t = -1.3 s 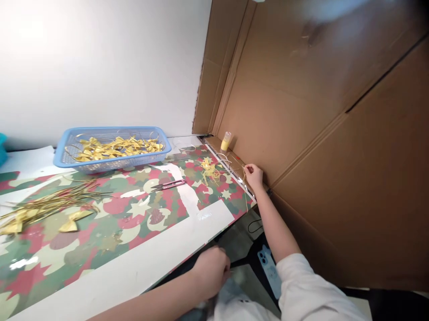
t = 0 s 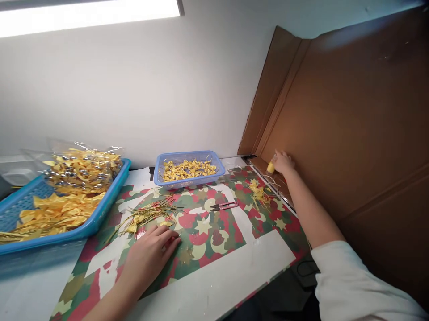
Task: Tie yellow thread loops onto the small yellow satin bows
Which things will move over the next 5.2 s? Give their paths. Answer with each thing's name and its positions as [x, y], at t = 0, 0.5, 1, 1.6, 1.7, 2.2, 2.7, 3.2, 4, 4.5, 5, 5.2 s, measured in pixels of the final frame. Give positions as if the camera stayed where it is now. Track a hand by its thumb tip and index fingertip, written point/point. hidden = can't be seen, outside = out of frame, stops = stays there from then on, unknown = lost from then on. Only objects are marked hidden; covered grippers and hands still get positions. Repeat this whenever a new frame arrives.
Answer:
spool of yellow thread: [272, 165] [257, 141] [257, 114] [187, 168] [185, 171] [184, 173] [182, 171] [175, 179] [177, 180] [188, 175] [180, 189] [180, 185]
left hand: [179, 236]/[178, 241] [307, 251]/[341, 232] outside [182, 186]/[170, 154] [178, 189]/[169, 165] [166, 191]/[159, 165] [167, 187]/[158, 165] [173, 192]/[166, 173] [178, 194]/[169, 174] [164, 194]/[161, 172] [183, 202]/[178, 181] [183, 199]/[176, 181]
right hand: [271, 157]/[274, 152] [258, 132]/[264, 131] [286, 101]/[275, 119] [210, 159]/[214, 157] [207, 170]/[210, 161] [207, 180]/[212, 167] [209, 174]/[205, 162] [202, 187]/[200, 168] [200, 188]/[198, 170] [213, 181]/[212, 170] [208, 189]/[206, 190] [205, 203]/[206, 147]

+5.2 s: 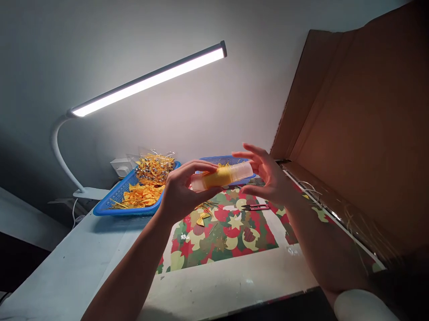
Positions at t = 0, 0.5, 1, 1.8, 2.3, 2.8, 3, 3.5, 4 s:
spool of yellow thread: [221, 177] [220, 179] [217, 182] [235, 154] [240, 171] [236, 178] [239, 186] [262, 147] [273, 147]
left hand: [222, 188]/[218, 173] [223, 186]/[219, 170] [224, 185]/[221, 180] [214, 174]/[212, 178] [182, 161]/[177, 167] [225, 196]/[224, 191] [226, 191]/[213, 200] [185, 155]/[175, 174] [81, 156]/[79, 172]
right hand: [240, 191]/[241, 147] [239, 187]/[239, 169] [235, 192]/[235, 176] [263, 153]/[260, 149] [262, 150]/[260, 154] [263, 154]/[257, 157] [258, 157]/[252, 164] [290, 136]/[279, 148] [299, 131]/[292, 145]

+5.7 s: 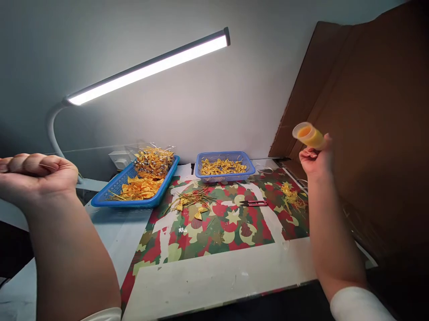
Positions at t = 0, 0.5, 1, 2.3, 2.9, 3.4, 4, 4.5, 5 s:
spool of yellow thread: [310, 136] [250, 153] [233, 163] [301, 146] [226, 171] [239, 164] [253, 158] [246, 162] [301, 139]
right hand: [327, 131]/[318, 144] [271, 137]/[266, 150] [259, 143]/[254, 158] [316, 135]/[319, 146] [246, 150]/[247, 165] unknown

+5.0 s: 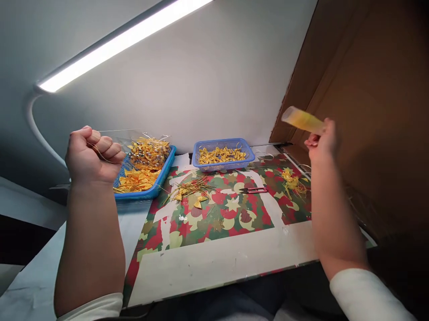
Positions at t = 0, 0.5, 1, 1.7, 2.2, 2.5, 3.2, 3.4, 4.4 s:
spool of yellow thread: [304, 120] [301, 124] [247, 131] [207, 148] [205, 149] [208, 150] [208, 150] [213, 153] [221, 170]
red thread snips: [254, 190] [254, 190] [254, 190] [252, 190] [240, 171] [229, 168] [250, 164] [258, 146] [247, 152]
left hand: [95, 131]/[86, 150] [139, 137]/[128, 160] [176, 155]/[171, 138] [201, 159]/[196, 156] [201, 157]/[195, 156] [203, 160]/[198, 153] [203, 159]/[198, 154] [207, 161]/[203, 159] [208, 164]/[207, 168]
right hand: [322, 122]/[321, 130] [320, 121]/[318, 128] [272, 120]/[271, 131] [256, 201]/[256, 188] [239, 178]/[238, 175] [227, 172]/[226, 174] [240, 172]/[240, 166] [242, 156]/[241, 143] [236, 157]/[239, 162]

